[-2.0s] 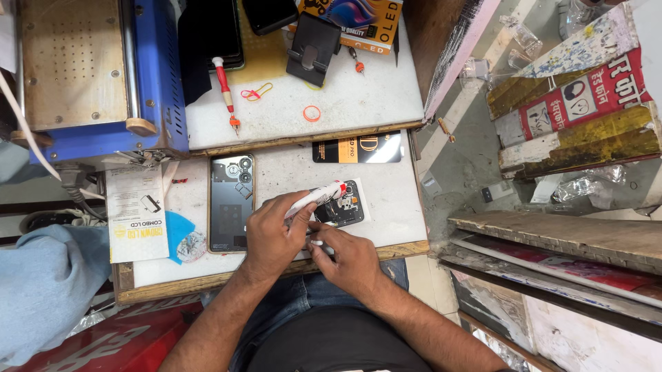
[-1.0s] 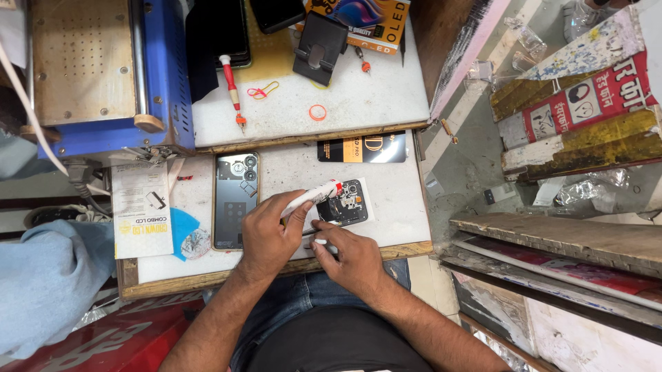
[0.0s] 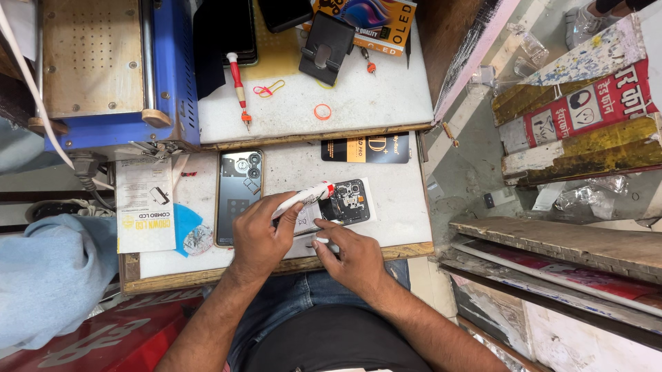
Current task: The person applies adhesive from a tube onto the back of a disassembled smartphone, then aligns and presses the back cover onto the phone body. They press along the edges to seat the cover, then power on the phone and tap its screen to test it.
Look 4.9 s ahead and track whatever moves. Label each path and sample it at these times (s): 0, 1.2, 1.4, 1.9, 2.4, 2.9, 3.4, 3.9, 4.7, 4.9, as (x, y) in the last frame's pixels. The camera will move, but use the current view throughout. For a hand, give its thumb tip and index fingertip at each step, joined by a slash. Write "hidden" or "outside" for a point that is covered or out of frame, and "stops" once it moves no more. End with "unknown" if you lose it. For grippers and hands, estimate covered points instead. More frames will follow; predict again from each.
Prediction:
white and red adhesive tube: (303, 198) (281, 206) (276, 206) (263, 213) (256, 220) (238, 223) (223, 227) (211, 234) (200, 241) (201, 245)
small white tube cap: (322, 240) (315, 243) (313, 242) (309, 246) (311, 249) (303, 247) (300, 249) (296, 251) (291, 250) (291, 250)
left hand: (301, 205)/(294, 195) (280, 212)/(272, 201) (274, 212)/(267, 200) (261, 221)/(252, 211) (252, 226)/(244, 216) (233, 230)/(224, 221) (220, 233)/(210, 224) (209, 239)/(197, 231) (197, 248)/(184, 241) (196, 253)/(184, 246)
right hand: (315, 245)/(321, 237) (309, 248)/(314, 239) (307, 247)/(313, 238) (303, 252)/(307, 242) (304, 255)/(310, 245) (296, 252)/(302, 243) (293, 254)/(299, 244) (290, 255)/(296, 247) stops

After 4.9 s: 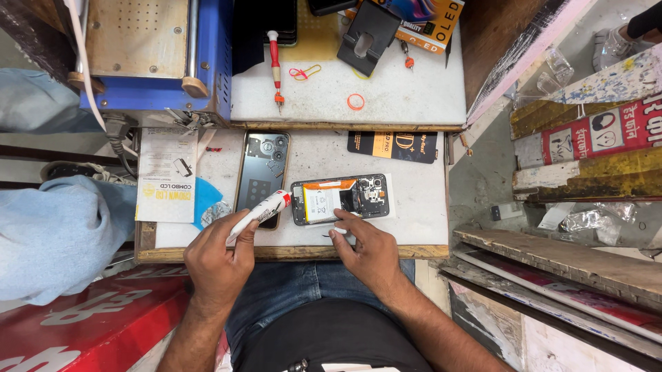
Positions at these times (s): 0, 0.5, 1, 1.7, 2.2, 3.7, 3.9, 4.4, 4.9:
white and red adhesive tube: (260, 213) (256, 229) (252, 240) (226, 226) (291, 197) (407, 188) (402, 193) (403, 198) (402, 204)
small white tube cap: (339, 230) (337, 233) (333, 234) (359, 227) (433, 189) (439, 201) (436, 202) (438, 205) hidden
left hand: (254, 220)/(244, 211) (251, 238)/(241, 228) (247, 249)/(239, 238) (205, 230)/(211, 212) (276, 206)/(278, 193) (402, 198)/(398, 183) (399, 201)/(396, 187) (398, 206)/(397, 192) (397, 212)/(396, 198)
right hand: (334, 234)/(339, 226) (330, 237)/(336, 228) (326, 238)/(331, 229) (351, 233)/(348, 220) (429, 190)/(429, 182) (426, 200)/(430, 181) (424, 200)/(428, 181) (428, 202)/(430, 176) (432, 207)/(420, 184)

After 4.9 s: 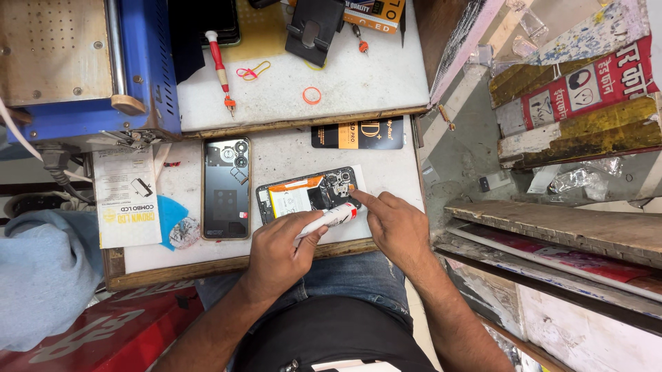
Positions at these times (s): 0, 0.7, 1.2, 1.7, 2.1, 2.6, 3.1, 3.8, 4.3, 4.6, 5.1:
white and red adhesive tube: (328, 219) (309, 226) (302, 227) (290, 231) (273, 235) (269, 236) (259, 243) (235, 249) (213, 255) (205, 255) (196, 257)
left hand: (323, 228)/(320, 213) (305, 235)/(302, 220) (298, 234)/(293, 221) (284, 239)/(279, 224) (266, 243)/(260, 229) (263, 243)/(260, 230) (253, 251)/(246, 238) (228, 256)/(220, 243) (206, 263)/(195, 252) (197, 264)/(185, 253) (186, 264)/(177, 251)
right hand: (372, 212)/(355, 190) (370, 212)/(353, 191) (370, 209)/(353, 190) (367, 211)/(349, 192) (360, 209)/(345, 192) (351, 211)/(340, 194) (349, 211)/(340, 194) (345, 210)/(336, 194) (341, 211)/(332, 194) (341, 210)/(331, 194) (334, 211)/(326, 195)

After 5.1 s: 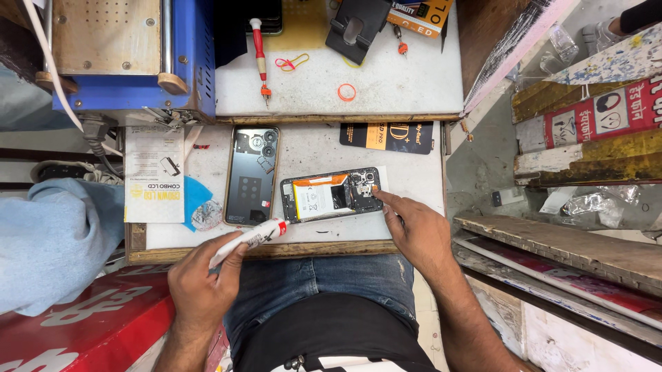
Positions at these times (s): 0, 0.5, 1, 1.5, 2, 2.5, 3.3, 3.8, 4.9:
white and red adhesive tube: (252, 239) (247, 222) (228, 211) (315, 225) (314, 223) (308, 225) (313, 230) (313, 241) (441, 78)
small white tube cap: hidden hidden hidden (392, 211) (384, 215) (388, 214) (371, 225) hidden hidden
left hand: (243, 244)/(235, 231) (242, 230)/(232, 218) (219, 223)/(208, 210) (285, 230)/(305, 220) (292, 226)/(309, 215) (287, 231)/(304, 220) (303, 244)/(307, 226) (301, 258)/(307, 240) (217, 202)/(208, 187)
right hand: (386, 208)/(378, 191) (392, 213)/(383, 197) (394, 218)/(382, 198) (408, 215)/(398, 215) (403, 219)/(392, 217) (401, 227)/(393, 218) (376, 231)/(371, 223) (374, 247)/(348, 263) (429, 129)/(461, 101)

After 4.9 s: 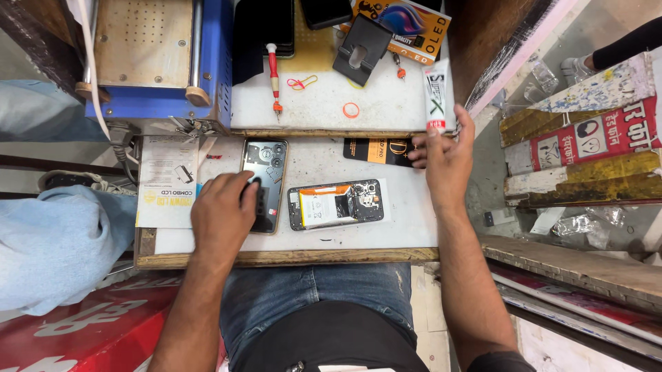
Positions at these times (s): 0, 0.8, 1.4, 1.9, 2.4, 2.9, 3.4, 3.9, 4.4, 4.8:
black phone back cover: (261, 186) (261, 186) (261, 186) (261, 186) (261, 186) (261, 186) (261, 186) (258, 187) (295, 158) (287, 149)
clear phone case: (261, 186) (261, 186) (261, 186) (261, 186) (261, 186) (261, 186) (261, 186) (258, 187) (294, 160) (287, 149)
small SIM card tray: (273, 174) (276, 170) (321, 152) stops
left hand: (256, 186)/(249, 173) (279, 172)/(275, 164) (290, 173)/(291, 164) (286, 206)/(285, 202) (286, 213)/(291, 200) (296, 217)/(298, 209) (272, 198)/(258, 188) (257, 198)/(248, 190) (285, 174)/(287, 163) (276, 178)/(273, 166)
right hand: (432, 129)/(457, 109) (389, 202)/(384, 191) (391, 220)/(387, 212) (391, 217)/(386, 209) (394, 223)/(389, 214) (402, 225)/(397, 217) (399, 222)/(394, 214) (393, 223)/(389, 214) (396, 221)/(392, 213) (362, 183)/(373, 142)

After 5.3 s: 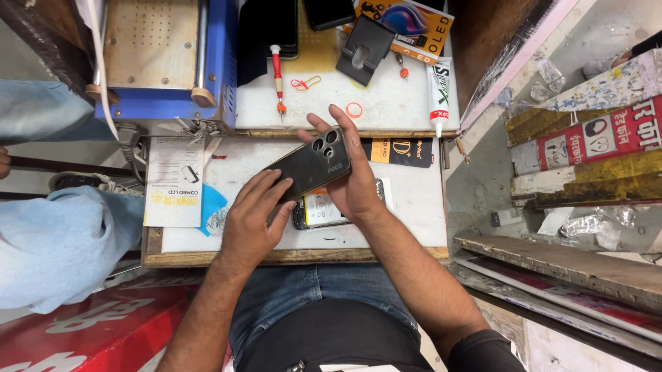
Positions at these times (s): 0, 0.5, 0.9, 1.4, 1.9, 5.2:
black phone back cover: (305, 168) (306, 168) (311, 168) (291, 175) (307, 172) (171, 231)
clear phone case: (305, 168) (306, 168) (312, 168) (289, 174) (221, 172) (79, 205)
left hand: (292, 204)/(288, 181) (307, 203)/(297, 170) (321, 195)/(306, 152) (300, 200)/(280, 160) (245, 191)/(217, 160) (89, 268)/(153, 213)
right hand: (356, 133)/(333, 107) (333, 137)/(315, 120) (339, 141)/(317, 119) (316, 161)/(300, 122) (356, 161)/(355, 121) unknown

